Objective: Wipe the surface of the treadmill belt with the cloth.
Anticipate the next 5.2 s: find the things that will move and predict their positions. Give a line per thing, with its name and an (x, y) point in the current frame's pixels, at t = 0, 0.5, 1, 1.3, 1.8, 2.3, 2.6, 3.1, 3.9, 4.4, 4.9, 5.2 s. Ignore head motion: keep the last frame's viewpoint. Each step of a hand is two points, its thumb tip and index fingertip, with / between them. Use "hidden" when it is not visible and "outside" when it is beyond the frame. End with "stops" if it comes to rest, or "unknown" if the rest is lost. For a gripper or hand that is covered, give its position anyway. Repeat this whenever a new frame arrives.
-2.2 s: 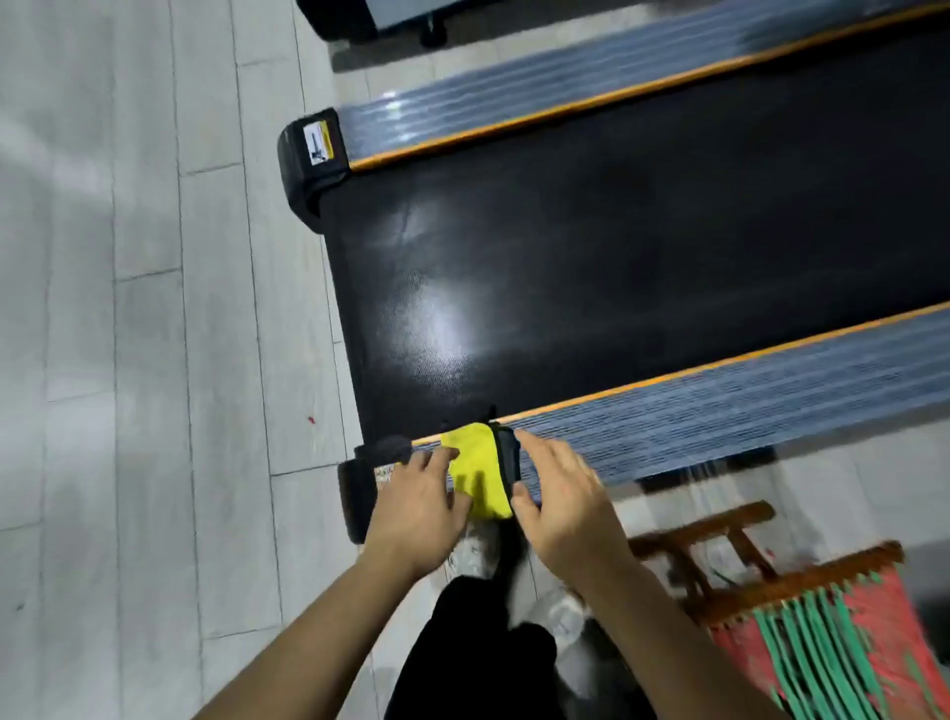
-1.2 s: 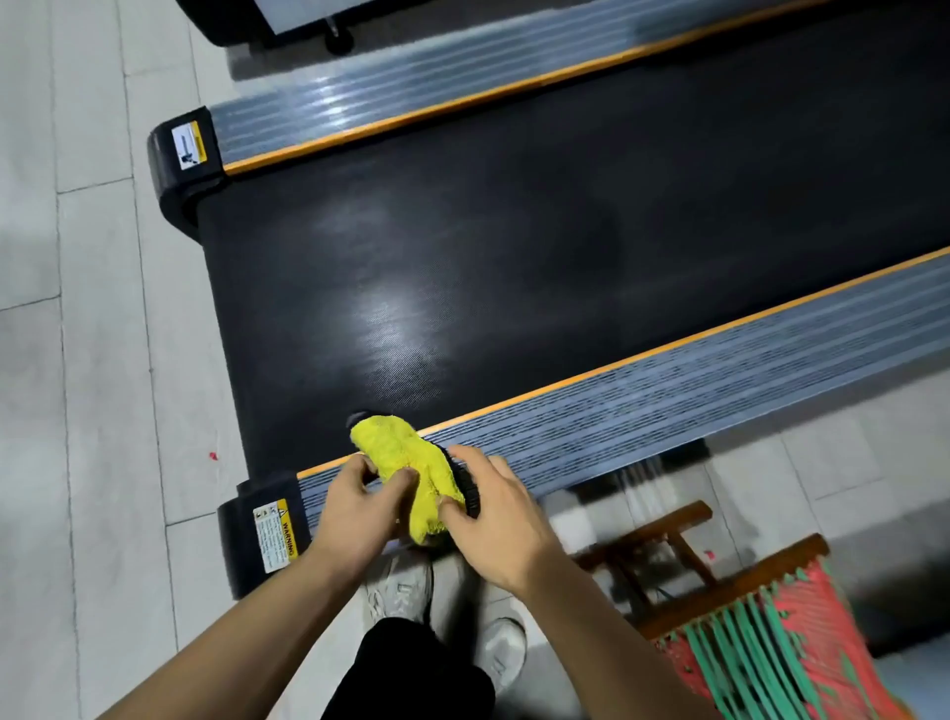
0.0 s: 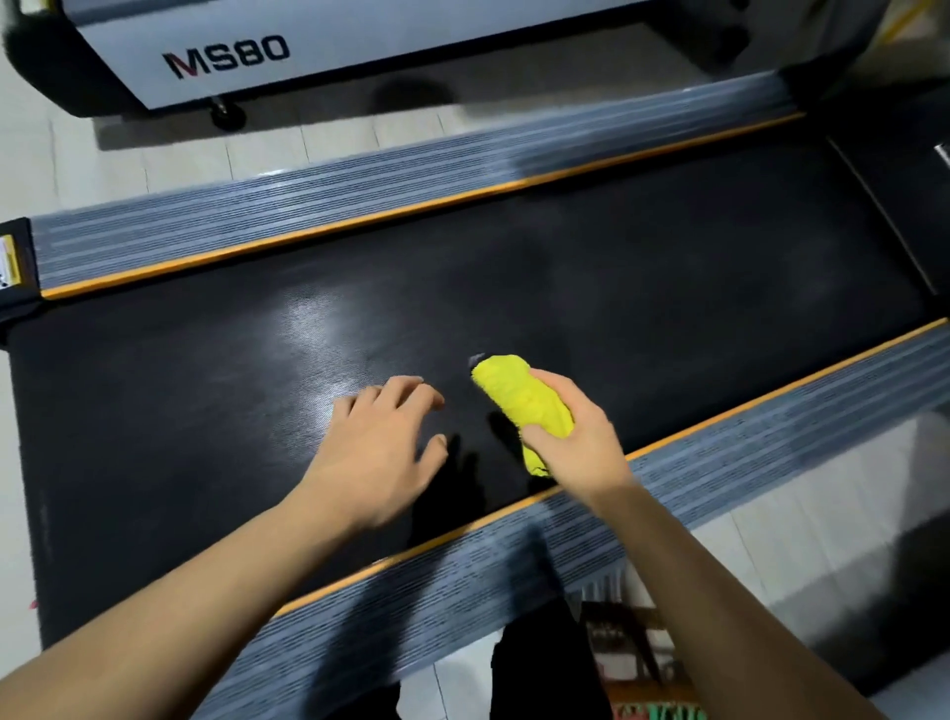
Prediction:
yellow cloth: (530, 408) (545, 379) (591, 335) (631, 304) (776, 264) (844, 206) (823, 213) (810, 212) (779, 163) (775, 166) (794, 157) (813, 174)
left hand: (445, 434)/(442, 408) (469, 410)/(463, 391) (504, 369)/(497, 343) (561, 346)/(549, 331) (697, 320)/(693, 294) (732, 245)/(727, 216) (733, 243)/(732, 213) (734, 245)/(734, 213) (738, 236)/(743, 204) stops
right hand: (527, 430)/(526, 374) (545, 397)/(552, 342) (591, 353)/(600, 302) (631, 319)/(638, 277) (772, 276)/(792, 241) (834, 219)/(867, 186) (811, 224)/(832, 200) (798, 222)/(800, 198) (768, 171)/(765, 149) (766, 177)/(758, 156) (780, 159)/(780, 142) (793, 179)/(816, 158)

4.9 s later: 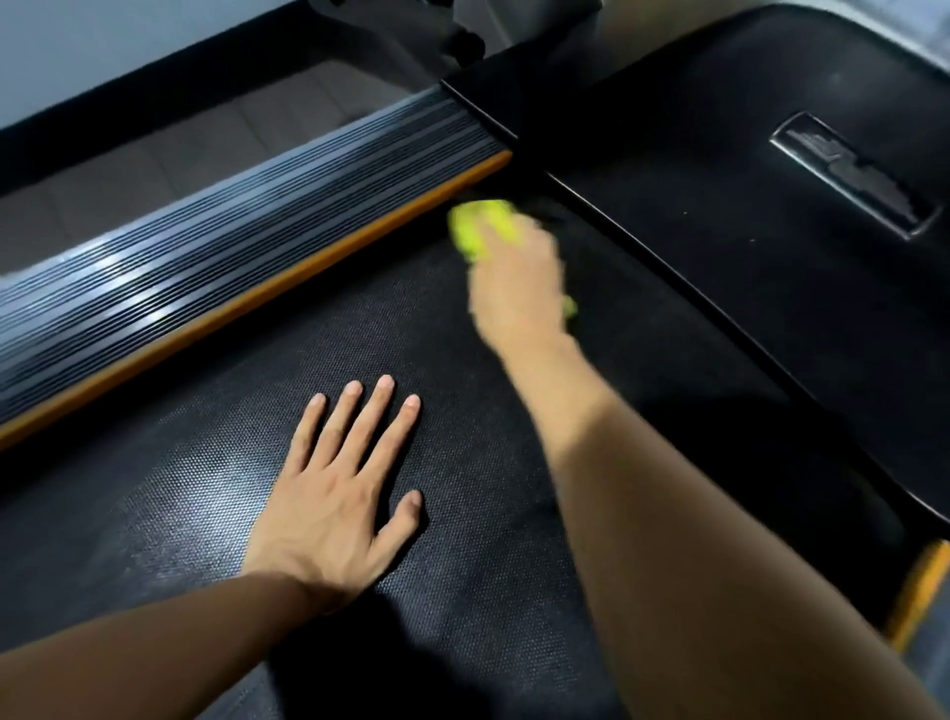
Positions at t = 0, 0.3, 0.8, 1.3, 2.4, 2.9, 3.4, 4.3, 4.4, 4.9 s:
yellow cloth: (503, 252) (554, 274) (788, 459) (657, 362) (834, 513) (782, 489) (798, 560) (482, 296) (453, 271) (741, 537)
right hand: (480, 262)/(472, 224) (526, 290)/(550, 237) (763, 438)/(743, 409) (620, 386)/(637, 343) (796, 523)/(842, 478) (767, 515)/(773, 464) (769, 581)/(807, 526) (467, 322)/(448, 273) (438, 292)/(415, 248) (717, 563)/(736, 502)

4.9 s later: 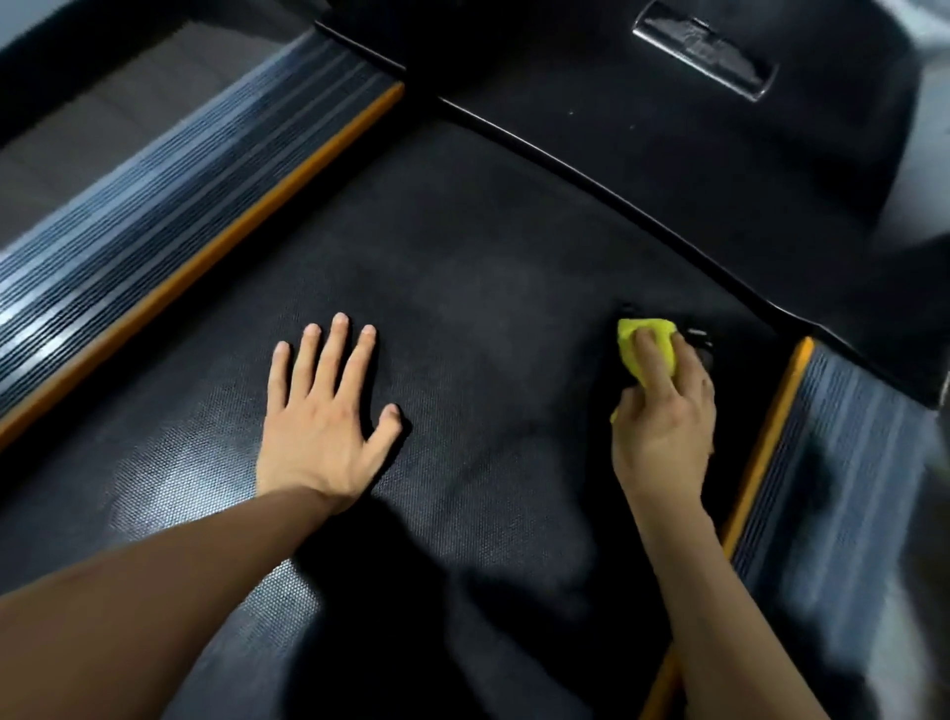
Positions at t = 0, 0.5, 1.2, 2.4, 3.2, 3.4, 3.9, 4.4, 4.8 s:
yellow cloth: (658, 370) (373, 233) (633, 398) (259, 355) (346, 406) (348, 392) (409, 417) (534, 318) (569, 364)
left hand: (392, 406)/(363, 332) (390, 407)/(360, 336) (348, 503)/(326, 422) (336, 513)/(313, 438) (295, 531)/(255, 508) (356, 646)/(301, 570) (356, 640)/(331, 563) (431, 597)/(343, 553) (429, 599)/(340, 555)
right hand: (644, 395)/(650, 345) (361, 272)/(335, 219) (616, 414)/(602, 374) (277, 389)/(224, 367) (359, 440)/(306, 410) (356, 417)/(306, 380) (419, 453)/(368, 422) (523, 345)/(494, 304) (570, 397)/(530, 344)

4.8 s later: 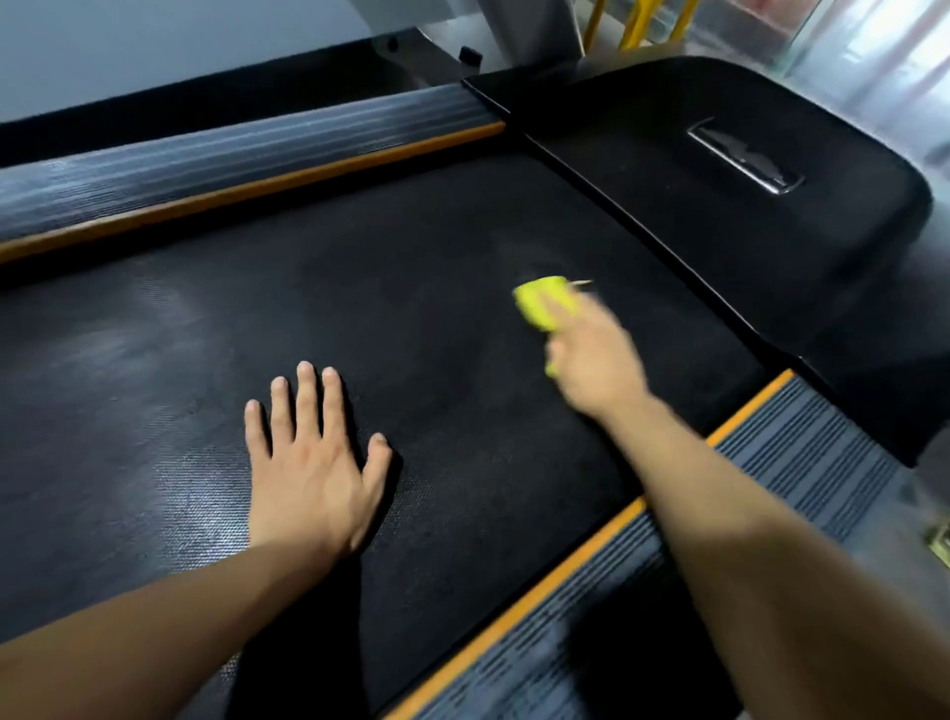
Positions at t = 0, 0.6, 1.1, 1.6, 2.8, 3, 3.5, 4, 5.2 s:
yellow cloth: (561, 318) (519, 384) (472, 453) (587, 389) (416, 380) (378, 298) (204, 284) (309, 274) (437, 322)
left hand: (375, 432)/(323, 371) (377, 434)/(323, 375) (374, 433)/(321, 373) (376, 432)/(322, 370) (172, 436)/(170, 373) (165, 428)/(164, 361) (167, 427)/(161, 359) (163, 423)/(160, 359) (159, 420)/(145, 358)
right hand: (553, 341)/(535, 297) (534, 416)/(490, 364) (475, 496)/(429, 431) (574, 410)/(566, 352) (405, 409)/(375, 355) (360, 313)/(346, 269) (202, 308)/(171, 284) (302, 298)/(283, 259) (425, 340)/(415, 298)

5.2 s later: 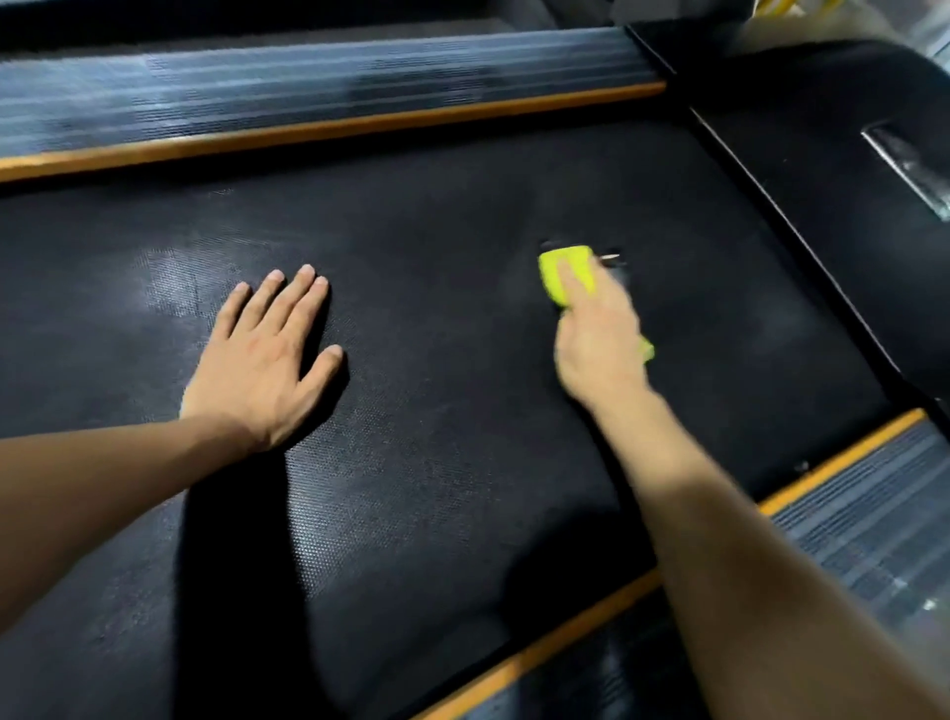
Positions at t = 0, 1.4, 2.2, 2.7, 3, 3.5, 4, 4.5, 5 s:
yellow cloth: (586, 295) (661, 421) (680, 435) (424, 431) (379, 258) (194, 219) (377, 211) (439, 243) (437, 249)
left hand: (334, 344)/(317, 280) (372, 501)/(349, 421) (367, 504)/(349, 423) (199, 400)/(183, 332) (172, 375)/(156, 299) (174, 368)/(155, 300) (164, 358)/(103, 291) (151, 356)/(92, 295) (120, 499)/(81, 420)
right hand: (572, 311)/(565, 267) (649, 461)/(639, 382) (645, 469)/(675, 402) (408, 472)/(379, 399) (364, 279)/(350, 221) (188, 255)/(156, 212) (351, 228)/(354, 182) (432, 268)/(433, 216) (421, 262)/(416, 211)

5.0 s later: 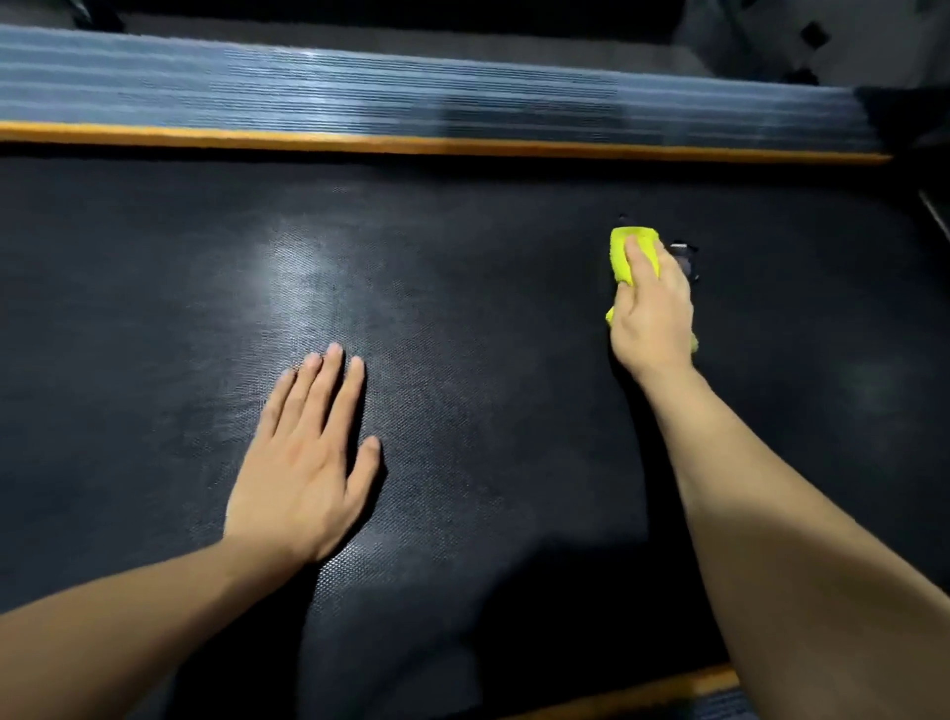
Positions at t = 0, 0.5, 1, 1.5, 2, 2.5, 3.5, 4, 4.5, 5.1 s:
yellow cloth: (646, 279) (507, 330) (420, 386) (503, 441) (660, 447) (593, 501) (407, 579) (554, 542) (399, 322) (371, 213)
left hand: (372, 434)/(351, 361) (367, 432)/(345, 362) (362, 432)/(344, 359) (361, 433)/(343, 360) (356, 430)/(342, 359) (358, 553)/(338, 465) (335, 554)/(330, 471) (335, 549)/(330, 468) (222, 407)/(217, 331) (178, 382)/(149, 314)
right hand: (627, 287)/(634, 240) (502, 356)/(484, 297) (402, 422)/(381, 362) (486, 487)/(497, 406) (637, 474)/(649, 406) (566, 527)/(587, 448) (390, 626)/(361, 533) (527, 573)/(536, 490) (369, 339)/(365, 274) (349, 228)/(350, 178)

